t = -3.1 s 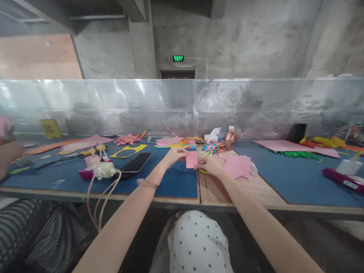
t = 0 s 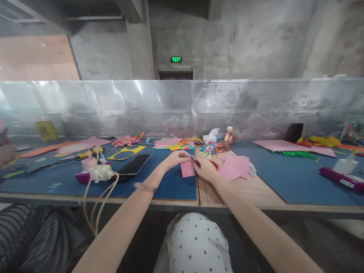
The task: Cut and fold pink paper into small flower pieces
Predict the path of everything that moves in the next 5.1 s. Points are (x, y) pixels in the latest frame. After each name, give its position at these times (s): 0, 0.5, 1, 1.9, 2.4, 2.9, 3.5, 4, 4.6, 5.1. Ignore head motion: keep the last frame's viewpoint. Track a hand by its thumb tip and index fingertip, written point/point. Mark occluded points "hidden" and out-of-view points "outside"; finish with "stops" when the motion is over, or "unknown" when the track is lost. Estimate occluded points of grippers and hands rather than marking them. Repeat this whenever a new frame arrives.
small folded pink paper: (187, 168) (188, 167) (190, 168) (188, 166) (186, 165) (178, 153) (187, 163) stops
left hand: (191, 160)/(190, 159) (191, 159)/(190, 159) (191, 160)/(191, 161) (191, 157)/(190, 158) (189, 156)/(189, 157) (177, 145)/(178, 145) (189, 154)/(190, 154) unknown
right hand: (193, 162)/(192, 164) (195, 160)/(194, 162) (196, 159)/(194, 161) (193, 161)/(194, 165) (190, 162)/(192, 167) (192, 164)/(192, 168) (190, 162)/(195, 168) (192, 161)/(194, 167) (191, 162)/(195, 171) (194, 156)/(196, 171)

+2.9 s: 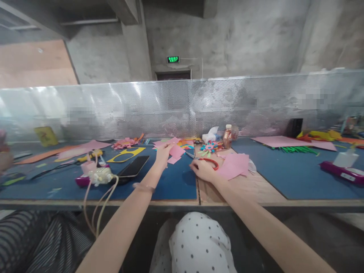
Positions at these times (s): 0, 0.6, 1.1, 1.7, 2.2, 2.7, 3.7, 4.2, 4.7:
small folded pink paper: (177, 152) (187, 162) (188, 163) (189, 166) (188, 163) (182, 154) (177, 153) (179, 153) (181, 153)
left hand: (176, 145)/(177, 145) (188, 154)/(189, 153) unknown
right hand: (191, 164)/(192, 167) (190, 161)/(194, 167) (191, 160)/(194, 166) (190, 162)/(195, 170) (193, 155)/(196, 170) (152, 188)/(138, 174) (156, 184)/(137, 178) (163, 169)/(151, 167) (174, 167)/(167, 159)

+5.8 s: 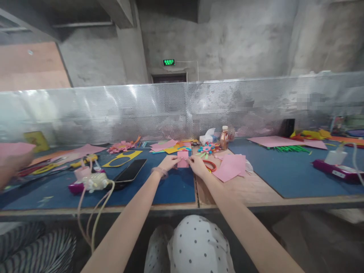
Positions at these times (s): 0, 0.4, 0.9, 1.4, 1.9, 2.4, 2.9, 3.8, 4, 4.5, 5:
small folded pink paper: (183, 159) (184, 156) (182, 155) (184, 156) (184, 156) (181, 155) (179, 152) (183, 165) (181, 164) (173, 165) (162, 137)
scissors with yellow and red handles: (207, 165) (207, 165) (207, 165) (207, 165) (207, 165) (207, 165) (196, 164) (195, 147) (193, 146) (192, 148) (209, 147)
left hand: (184, 159)/(183, 162) (183, 158)/(182, 162) (183, 158)/(180, 162) (184, 161)/(179, 164) (183, 158)/(181, 158) (179, 158)/(178, 157) (177, 154)/(177, 154) (184, 165)/(188, 161) (183, 162)/(187, 159) (178, 163)/(183, 161) (163, 141)/(165, 141)
right hand: (186, 158)/(190, 164) (186, 157)/(191, 164) (184, 161)/(188, 154) (180, 164)/(186, 150) (193, 158)/(191, 148) (198, 158)/(200, 154) (198, 163)/(202, 160) (189, 156)/(200, 149) (187, 156)/(199, 148) (187, 158)/(196, 146) (203, 153)/(208, 148)

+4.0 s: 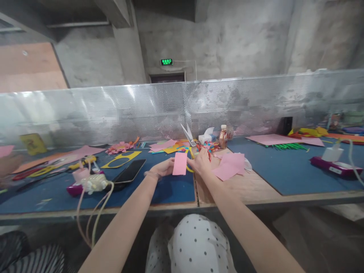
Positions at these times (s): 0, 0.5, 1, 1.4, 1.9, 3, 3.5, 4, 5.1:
small folded pink paper: (180, 164) (172, 165) (160, 137) (173, 118) (189, 122) (192, 124) (192, 125) stops
scissors with yellow and red handles: (192, 145) (188, 147) (204, 146) (194, 152) (195, 151) stops
left hand: (182, 162)/(186, 159) (178, 162)/(182, 161) (162, 141)/(164, 141) (168, 122)/(164, 124) (184, 125)/(181, 127) (186, 128)/(184, 130) (186, 128)/(184, 130) stops
right hand: (186, 156)/(198, 148) (186, 158)/(194, 145) (202, 152)/(207, 147) (192, 157)/(193, 151) (190, 154)/(189, 153) (189, 153)/(189, 153) (190, 152)/(189, 153) (189, 153)/(189, 153) (190, 152)/(190, 155)

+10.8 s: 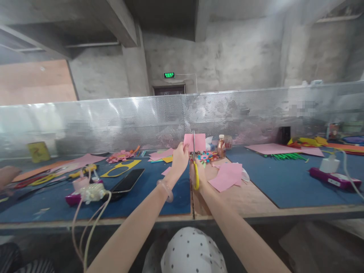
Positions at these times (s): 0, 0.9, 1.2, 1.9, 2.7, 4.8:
small folded pink paper: (195, 143) (191, 143) (191, 142) (166, 163) (169, 169) (168, 171)
left hand: (187, 144)/(188, 146) (184, 144)/(185, 146) (184, 143)/(185, 145) (167, 163)/(168, 165) (168, 170)/(165, 165) unknown

